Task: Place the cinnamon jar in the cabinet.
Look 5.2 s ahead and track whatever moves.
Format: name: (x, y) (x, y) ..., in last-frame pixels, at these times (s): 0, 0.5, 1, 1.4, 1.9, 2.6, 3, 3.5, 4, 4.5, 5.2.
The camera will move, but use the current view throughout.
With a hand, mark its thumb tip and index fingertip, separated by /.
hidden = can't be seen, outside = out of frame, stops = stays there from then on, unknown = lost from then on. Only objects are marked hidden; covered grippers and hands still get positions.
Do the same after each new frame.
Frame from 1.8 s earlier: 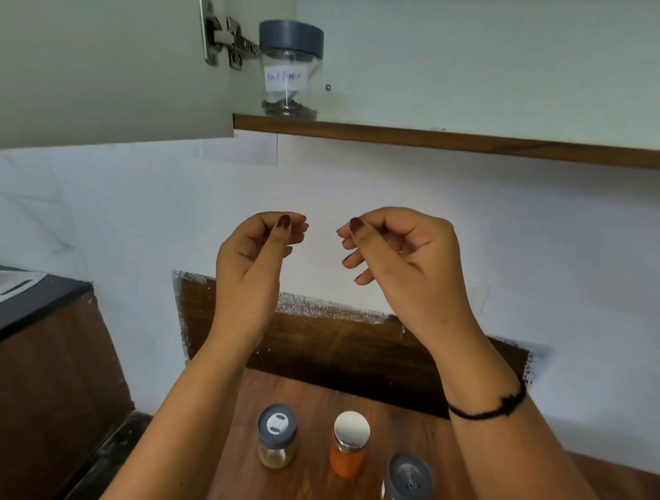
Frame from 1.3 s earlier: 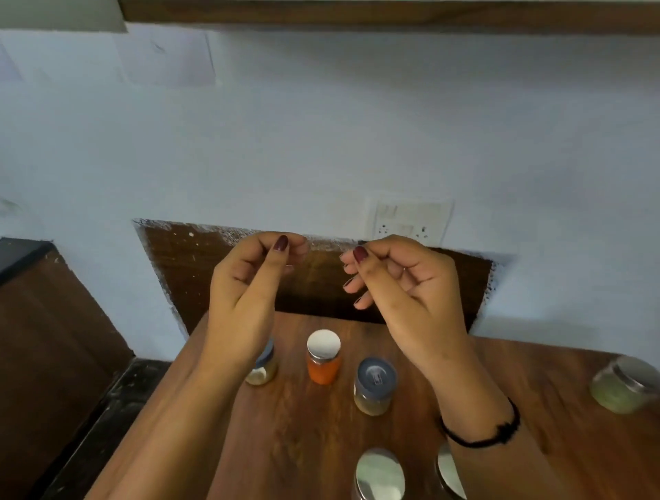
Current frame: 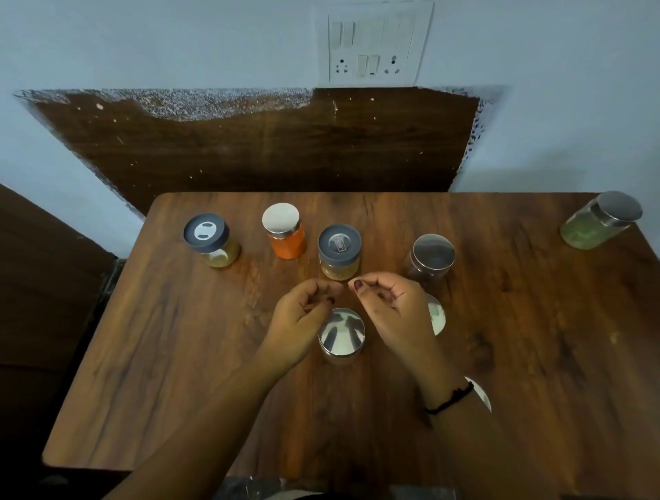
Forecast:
cinnamon jar with steel lid: (341, 336) (342, 335) (323, 307) (313, 289) (300, 267) (297, 225) (277, 222) (288, 218) (269, 222) (270, 236) (269, 151)
left hand: (326, 300)/(340, 288) (360, 355)/(333, 300) (324, 313)/(313, 269) (300, 286)/(307, 227) (254, 225)/(301, 228) (243, 197)/(315, 204) (227, 193)/(293, 196) (255, 203)/(271, 187) (219, 209)/(296, 209) (243, 208)/(288, 201) (260, 229)/(209, 105)
right hand: (359, 285)/(352, 279) (360, 320)/(353, 301) (362, 307)/(359, 285) (312, 328)/(323, 267) (297, 291)/(310, 246) (341, 232)/(323, 224) (326, 226)/(332, 214) (272, 250)/(326, 192) (290, 254)/(310, 228) (273, 267)/(322, 195) (250, 223)/(331, 127)

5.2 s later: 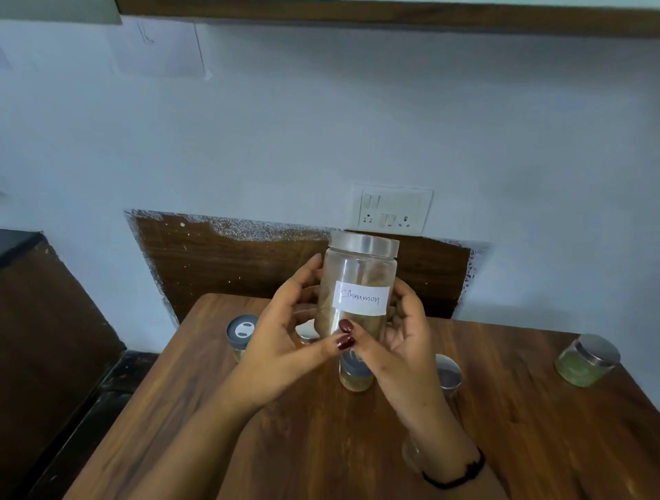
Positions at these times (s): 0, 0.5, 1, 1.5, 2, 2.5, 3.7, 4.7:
cinnamon jar with steel lid: (357, 289) (325, 190) (285, 19) outside outside outside outside outside
left hand: (351, 330)/(318, 258) (305, 239)/(278, 166) (259, 69)/outside outside outside outside outside (319, 49)/(331, 52)
right hand: (342, 326)/(381, 274) (306, 238)/(354, 168) (256, 69)/outside outside outside outside outside (390, 27)/(376, 49)

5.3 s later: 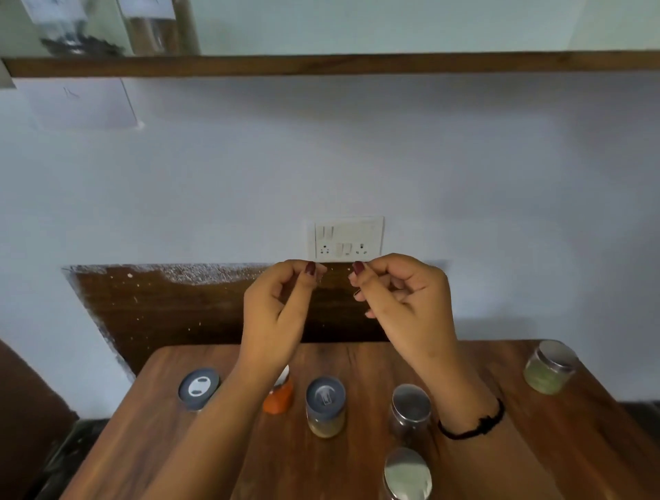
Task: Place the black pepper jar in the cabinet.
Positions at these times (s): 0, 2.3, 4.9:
black pepper jar with steel lid: hidden outside (294, 375)
left hand: (307, 266)/(320, 270) outside (257, 345)/(292, 351)
right hand: (360, 266)/(354, 271) outside (318, 383)/(329, 368)

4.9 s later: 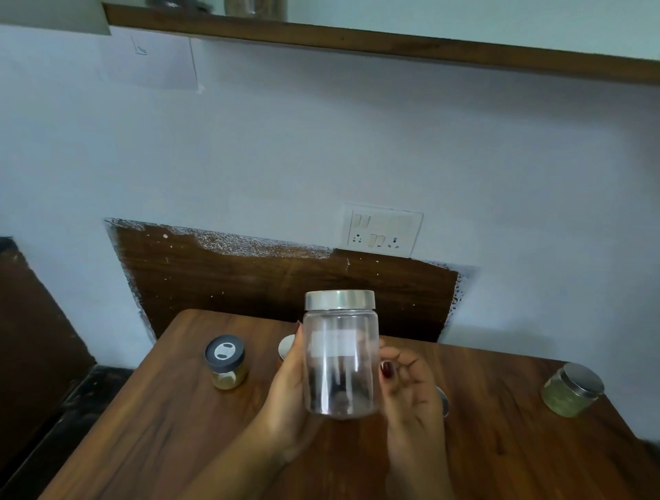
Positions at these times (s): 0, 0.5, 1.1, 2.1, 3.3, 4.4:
black pepper jar with steel lid: (341, 354) (331, 339) (338, 312) (331, 314) (370, 18) outside
left hand: (309, 319)/(333, 331) (301, 315)/(339, 319) (281, 301)/(333, 309) (294, 296)/(327, 296) (339, 41)/outside (316, 5)/outside
right hand: (376, 364)/(377, 353) (318, 371)/(366, 312) (331, 344)/(365, 299) (319, 337)/(357, 297) (362, 45)/(387, 20) outside

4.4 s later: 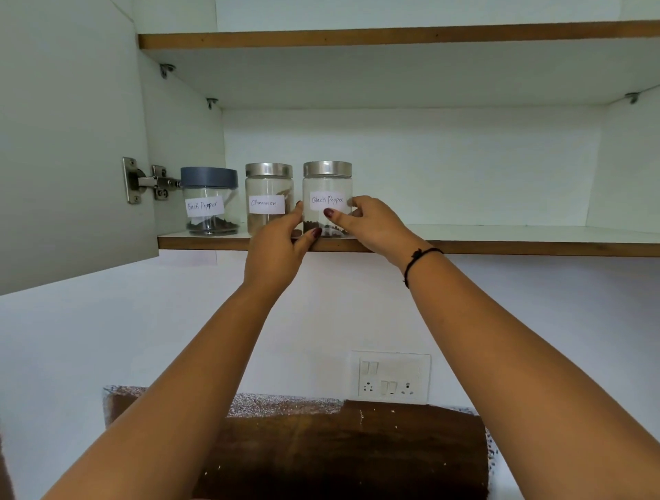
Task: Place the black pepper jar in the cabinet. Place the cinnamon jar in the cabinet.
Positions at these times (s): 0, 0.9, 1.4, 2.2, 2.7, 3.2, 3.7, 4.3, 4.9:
left hand: (315, 226)/(303, 202) (311, 230)/(296, 205) (349, 290)/(352, 273) outside/(439, 499) outside outside outside outside (403, 464)/(433, 476)
right hand: (325, 207)/(342, 201) (334, 200)/(361, 205) (378, 291)/(377, 304) outside outside outside outside outside outside/(474, 496)

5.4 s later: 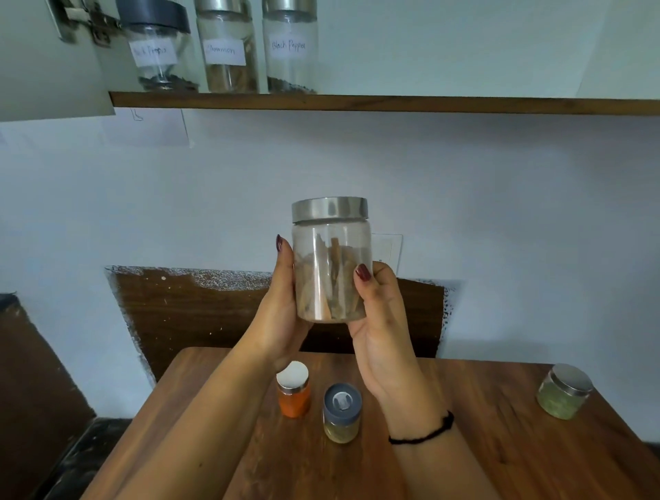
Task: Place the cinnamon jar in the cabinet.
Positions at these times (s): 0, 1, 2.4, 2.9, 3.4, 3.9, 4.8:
cinnamon jar with steel lid: (332, 260) (312, 216) (327, 221) (333, 220) (352, 215) (358, 208) (375, 187)
left hand: (287, 241)/(346, 245) (277, 195)/(307, 211) (292, 213)/(310, 239) (262, 203)/(312, 213) (313, 219)/(357, 217) (326, 201)/(349, 200) (335, 183)/(367, 185)
right hand: (354, 269)/(344, 257) (303, 228)/(330, 201) (315, 237)/(336, 205) (344, 240)/(344, 210) (365, 230)/(369, 197) (348, 242)/(379, 191) (365, 240)/(391, 183)

